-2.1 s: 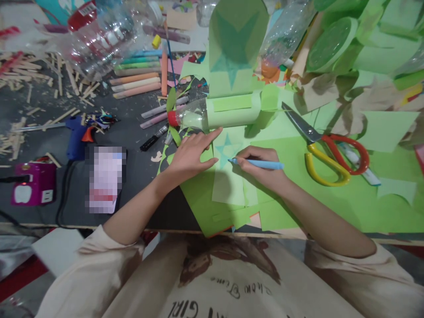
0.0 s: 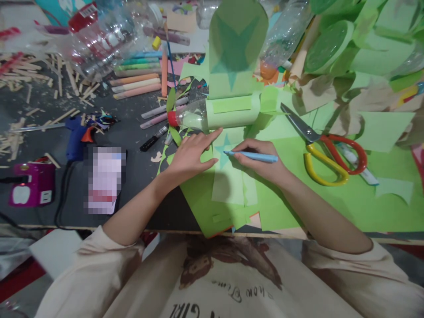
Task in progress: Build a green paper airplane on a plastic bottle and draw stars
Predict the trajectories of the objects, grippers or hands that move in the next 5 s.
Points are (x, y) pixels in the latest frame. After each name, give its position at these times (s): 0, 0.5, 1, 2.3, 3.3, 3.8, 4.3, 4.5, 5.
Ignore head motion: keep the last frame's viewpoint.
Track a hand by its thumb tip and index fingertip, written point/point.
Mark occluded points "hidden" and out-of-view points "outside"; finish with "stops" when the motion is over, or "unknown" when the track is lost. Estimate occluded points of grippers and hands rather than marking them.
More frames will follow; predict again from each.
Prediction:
light blue marker: (252, 155) (253, 153) (253, 152) (256, 155) (257, 153) (260, 151) (259, 156) (260, 151) (260, 152)
right hand: (231, 155)/(234, 158) (233, 152)/(235, 155) (234, 150)/(238, 153) (237, 155)/(241, 161) (238, 152)/(242, 158) (240, 148)/(244, 154) (239, 154)/(244, 161) (240, 149)/(242, 153) (241, 149)/(244, 154)

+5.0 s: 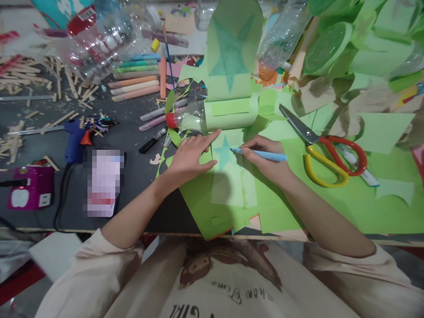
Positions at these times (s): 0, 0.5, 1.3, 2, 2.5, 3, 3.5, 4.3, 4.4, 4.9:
light blue marker: (260, 154) (259, 157) (260, 156) (262, 150) (262, 152) (264, 153) (267, 153) (263, 155) (268, 151) (263, 152)
right hand: (240, 151)/(243, 156) (238, 156)/(243, 162) (241, 154)/(246, 161) (242, 147)/(246, 152) (241, 151)/(245, 156) (242, 153)/(247, 158) (246, 150)/(249, 155) (245, 152)/(249, 159) (248, 147)/(252, 154) (244, 149)/(248, 156)

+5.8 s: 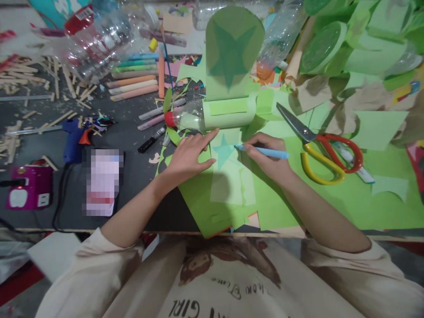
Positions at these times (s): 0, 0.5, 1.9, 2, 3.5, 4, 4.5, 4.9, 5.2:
right hand: (243, 149)/(246, 155) (238, 149)/(241, 153) (239, 149)/(245, 156) (240, 148)/(244, 153) (235, 158)/(241, 164) (241, 154)/(244, 160) (240, 154)/(244, 161) (241, 154)/(245, 160) (243, 150)/(232, 154)

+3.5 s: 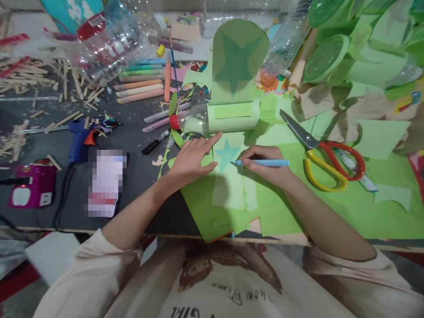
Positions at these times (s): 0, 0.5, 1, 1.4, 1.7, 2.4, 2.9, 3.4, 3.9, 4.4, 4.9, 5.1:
light blue marker: (260, 163) (263, 160) (263, 160) (263, 161) (266, 161) (261, 150) stops
right hand: (239, 162)/(244, 168) (244, 158)/(247, 164) (243, 158)/(247, 165) (244, 159)/(248, 165) (247, 155)/(235, 158) (235, 151)/(248, 157) (242, 155)/(251, 160) (245, 150)/(250, 156) (245, 153)/(254, 159) (242, 155)/(251, 160) stops

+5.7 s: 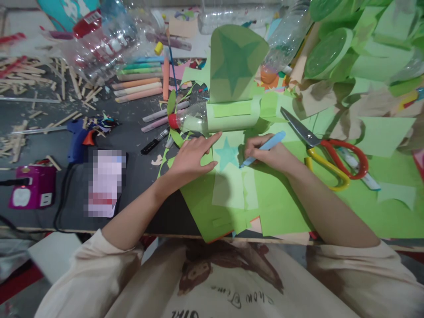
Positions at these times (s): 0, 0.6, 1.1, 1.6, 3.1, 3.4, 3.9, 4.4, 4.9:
light blue marker: (264, 149) (284, 148) (308, 108) (304, 111) hidden (325, 161) (305, 142) (346, 149) (317, 148)
plastic bottle airplane with green paper wings: (227, 116) (227, 116) (227, 116) (230, 114) (227, 120) (227, 120) (226, 121) (234, 139) (236, 136)
left hand: (215, 161)/(221, 134) (210, 152)/(218, 136) (210, 152)/(218, 139) (207, 148)/(216, 139) (206, 149)/(189, 121) (192, 139)/(188, 122) (186, 135)/(183, 124) (189, 137)/(191, 126) (195, 139)/(195, 125)
right hand: (244, 154)/(255, 158) (267, 139)/(252, 146) (273, 119)/(291, 96) (271, 124)/(288, 103) unknown

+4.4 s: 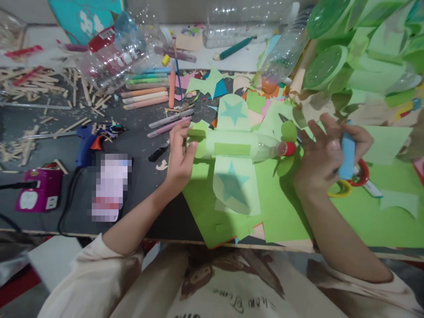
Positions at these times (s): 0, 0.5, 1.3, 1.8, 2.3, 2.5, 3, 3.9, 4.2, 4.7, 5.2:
light blue marker: (347, 156) (318, 156) (259, 150) (259, 151) (261, 147) (260, 147) (265, 150) (262, 149) (263, 146) stops
left hand: (194, 143)/(196, 132) (200, 145)/(200, 131) (203, 144)/(201, 133) (204, 145)/(201, 133) (203, 145)/(201, 132) (203, 145)/(201, 133) (206, 148)/(203, 134) stops
right hand: (321, 142)/(341, 133) (322, 157)/(300, 131) (227, 146)/(238, 155) (230, 152)/(239, 160) (232, 147)/(239, 153) (230, 147)/(238, 153) (233, 151)/(243, 154) (228, 151)/(239, 156) (231, 148)/(240, 153) (232, 149)/(243, 154) (233, 146)/(241, 149)

